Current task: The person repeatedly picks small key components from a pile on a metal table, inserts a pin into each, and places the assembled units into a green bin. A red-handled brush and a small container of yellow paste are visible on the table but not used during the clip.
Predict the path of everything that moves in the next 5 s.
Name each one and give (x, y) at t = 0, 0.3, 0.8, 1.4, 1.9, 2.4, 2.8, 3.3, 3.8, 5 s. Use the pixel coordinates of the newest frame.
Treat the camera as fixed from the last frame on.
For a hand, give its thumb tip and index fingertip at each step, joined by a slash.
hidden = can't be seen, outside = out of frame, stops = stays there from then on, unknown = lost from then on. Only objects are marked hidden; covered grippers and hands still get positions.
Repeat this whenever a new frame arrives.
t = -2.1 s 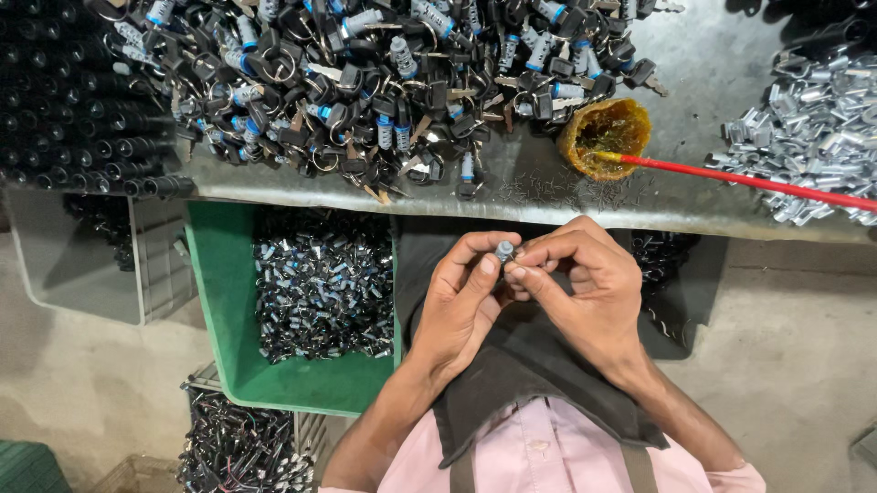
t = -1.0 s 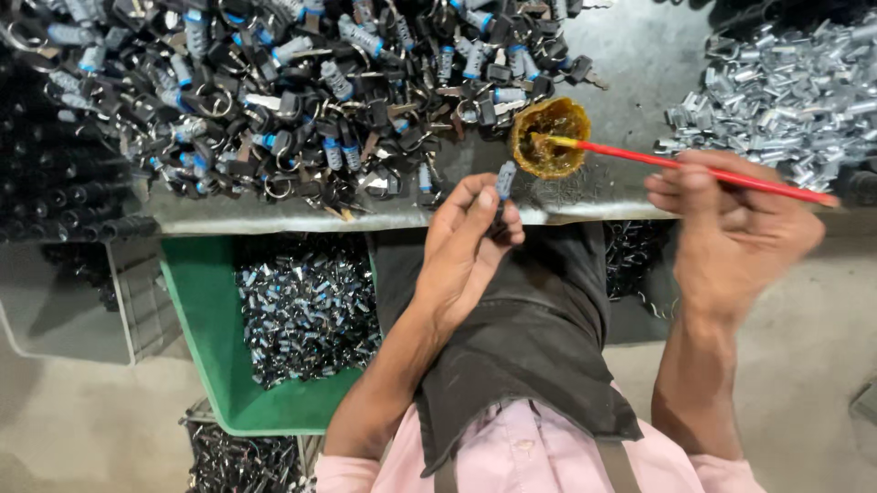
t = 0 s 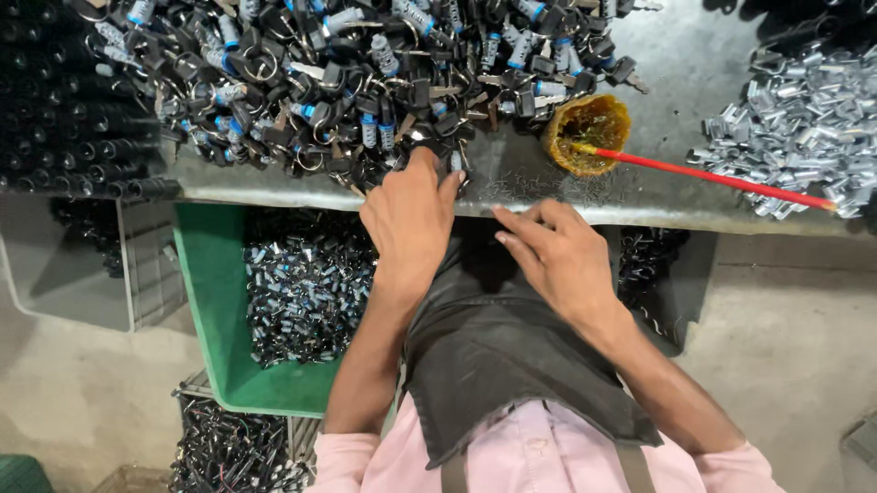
grey-blue lock cylinder with key: (455, 163) (461, 175) (436, 250) (416, 205) (426, 220) (394, 215) (403, 214) (399, 234) (389, 187) (339, 214)
bunch of black-headed keys: hidden hidden hidden hidden (442, 187) (427, 176) (428, 191) (433, 194) (475, 258) (525, 283)
left hand: (456, 175)/(431, 170) (458, 188)/(443, 180) (459, 253)/(443, 249) (420, 185)/(409, 168) (446, 201)/(421, 178) (402, 185)/(383, 166) (409, 191)/(388, 180) (414, 214)/(395, 198) (392, 156)/(371, 155) (349, 188)/(329, 186)
right hand: (502, 242)/(498, 211) (492, 232)/(488, 199) (505, 234)/(510, 224) (499, 249)/(499, 251) (490, 228)/(488, 232) (440, 219)/(445, 206) (441, 218)/(432, 200) (446, 218)/(446, 206) (485, 272)/(485, 267) (543, 262)/(535, 264)

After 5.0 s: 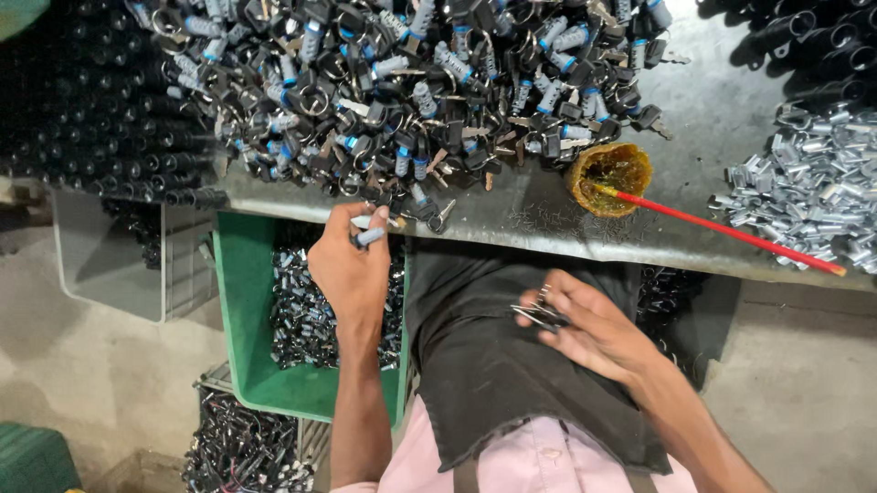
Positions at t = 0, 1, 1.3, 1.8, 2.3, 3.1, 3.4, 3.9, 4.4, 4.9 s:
grey-blue lock cylinder with key: (370, 237) (481, 355) (363, 230) (333, 275) (357, 227) (377, 247) (353, 239) (338, 236) (335, 237) (383, 227)
bunch of black-headed keys: (540, 315) (488, 273) (486, 275) (476, 274) (486, 278) (490, 277) stops
left hand: (381, 212)/(362, 209) (498, 329)/(498, 310) (379, 204)/(350, 201) (364, 236)/(357, 239) (359, 201)/(342, 193) (392, 211)/(385, 200) (363, 218)/(345, 203) (348, 223)/(330, 221) (345, 223)/(328, 213) (389, 205)/(378, 199)
right hand: (559, 296)/(550, 298) (497, 245)/(486, 243) (496, 247)/(487, 247) (489, 244)/(480, 247) (491, 245)/(476, 244) (495, 245)/(483, 243) (499, 244)/(489, 246) stops

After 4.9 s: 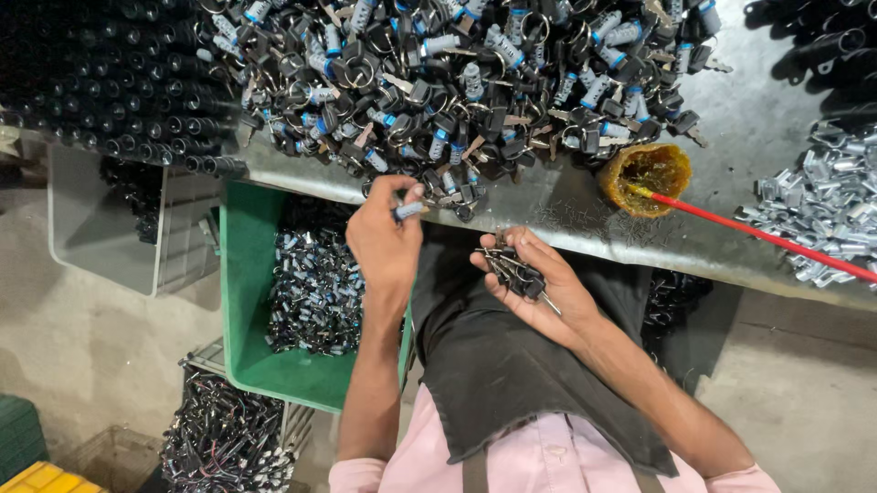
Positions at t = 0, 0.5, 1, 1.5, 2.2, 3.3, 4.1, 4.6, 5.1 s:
grey-blue lock cylinder with key: (408, 210) (413, 201) (358, 223) (429, 268) (435, 240) (428, 295) (442, 219) (444, 251) (501, 262)
grey-blue lock cylinder with key: hidden hidden hidden hidden (451, 190) (497, 206) stops
bunch of black-headed keys: (515, 271) (514, 271) (513, 270) (515, 270) (518, 272) (509, 269) (655, 324) hidden hidden
left hand: (416, 188)/(406, 180) (413, 175)/(404, 158) (386, 192)/(389, 187) (448, 236)/(451, 220) (443, 216)/(434, 201) (455, 258)/(453, 250) (455, 198)/(437, 184) (449, 259)/(451, 242) (499, 276)/(505, 251)
right hand: (523, 239)/(513, 240) (523, 240)/(511, 239) (520, 239)/(510, 242) (523, 239)/(511, 238) (526, 240)/(516, 241) (520, 236)/(507, 239) (684, 299)/(661, 286) unknown

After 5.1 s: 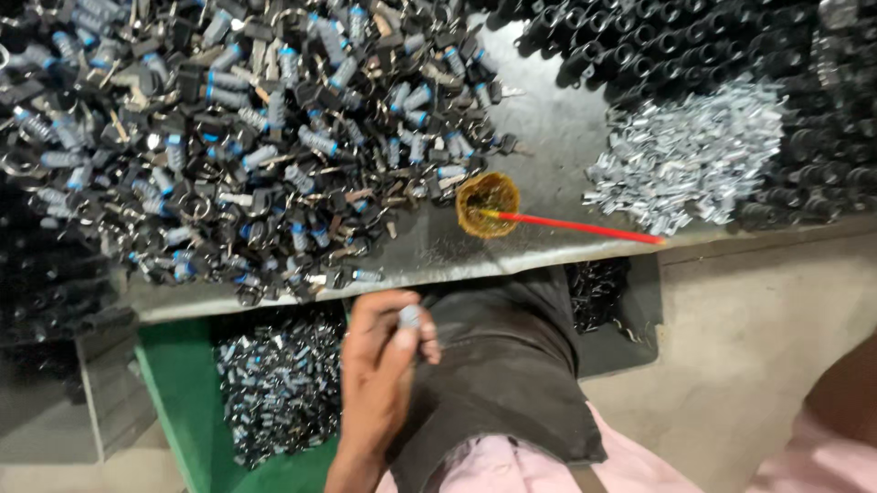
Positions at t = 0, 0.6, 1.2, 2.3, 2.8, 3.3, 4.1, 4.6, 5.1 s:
grey-blue lock cylinder with key: (408, 318) (463, 320) (473, 328) (379, 383) hidden hidden hidden hidden hidden
grey-blue lock cylinder with key: (366, 275) (366, 275) (366, 275) (366, 275) (364, 283) (394, 311) (422, 305) (418, 295) (425, 294)
left hand: (410, 331)/(409, 305) (456, 333)/(464, 313) (462, 335)/(476, 319) (359, 363)/(366, 354) (367, 282)/(363, 269) (422, 306)/(425, 306) (443, 300)/(443, 307) (442, 291)/(446, 291) (437, 293)/(435, 296)
right hand: (723, 313)/(757, 307) (475, 332)/(485, 324) (487, 338)/(503, 315) (541, 293)/(534, 272) (445, 297)/(432, 271) (457, 304)/(457, 294) (457, 311)/(459, 301) (457, 295)/(462, 287) (452, 300)/(453, 292)

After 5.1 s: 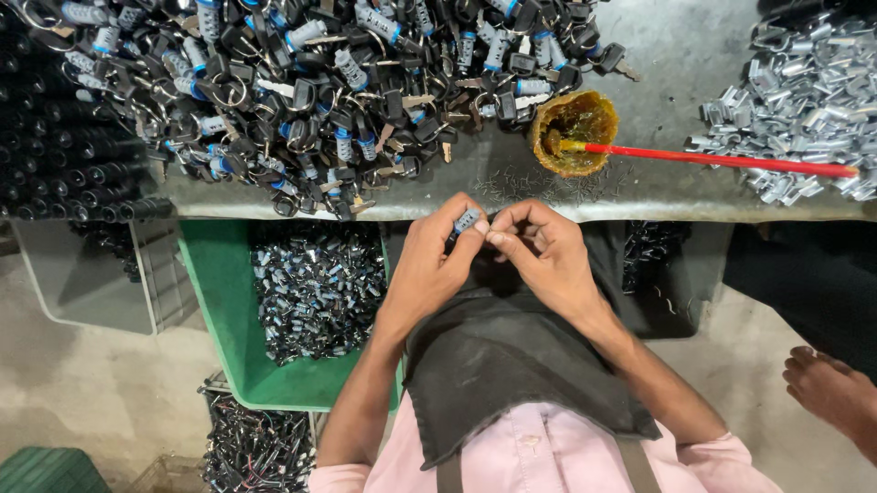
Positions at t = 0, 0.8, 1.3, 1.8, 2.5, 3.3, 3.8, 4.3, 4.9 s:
grey-blue lock cylinder with key: (465, 222) (436, 206) (416, 204) (458, 228) (495, 241) (498, 234) (506, 260) (477, 236) (397, 209)
left hand: (478, 225)/(474, 229) (455, 207)/(449, 209) (422, 214)/(433, 192) (453, 238)/(462, 221) (482, 251)/(494, 241) (489, 244)/(498, 229) (487, 261)/(504, 257) (465, 240)/(480, 227) (389, 219)/(404, 201)
right hand: (493, 237)/(496, 228) (505, 221)/(503, 200) (488, 230)/(475, 204) (489, 241)/(496, 233) (500, 251)/(514, 238) (513, 248)/(523, 241) (504, 276)/(529, 255) (510, 260)/(515, 238) (461, 229)/(450, 198)

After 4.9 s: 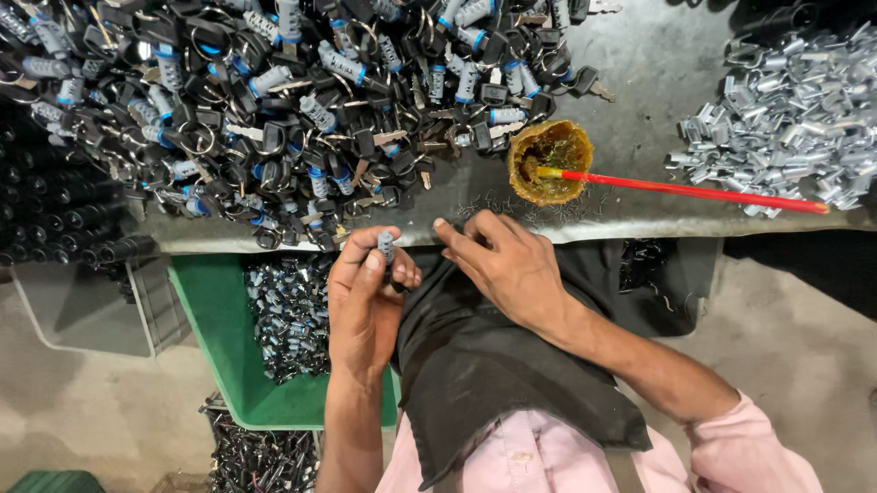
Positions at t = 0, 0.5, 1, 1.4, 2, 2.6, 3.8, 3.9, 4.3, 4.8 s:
red-handled brush: (681, 190) (681, 190) (681, 190) (694, 186) (713, 211) (663, 203) stops
grey-blue lock cylinder with key: (385, 246) (440, 263) (467, 272) (496, 229) (494, 225) hidden hidden hidden hidden hidden
grey-blue lock cylinder with key: hidden hidden hidden hidden hidden hidden (465, 257) (471, 258) (474, 266) (483, 277)
left hand: (378, 255)/(392, 236) (433, 276)/(441, 256) (457, 284)/(469, 268) (477, 248)/(482, 232) (464, 245)/(488, 229) (318, 239)/(294, 223) (456, 272)/(467, 247) (461, 274)/(471, 250) (467, 279)/(480, 257) (476, 290)/(488, 265)
right hand: (452, 257)/(439, 228) (468, 278)/(470, 270) (480, 285)/(496, 258) (648, 200)/(682, 172) (680, 209)/(682, 196) (459, 252)/(448, 217) (489, 273)/(498, 266) (485, 272)/(495, 263) (496, 279)/(501, 268) (502, 288)/(510, 279)

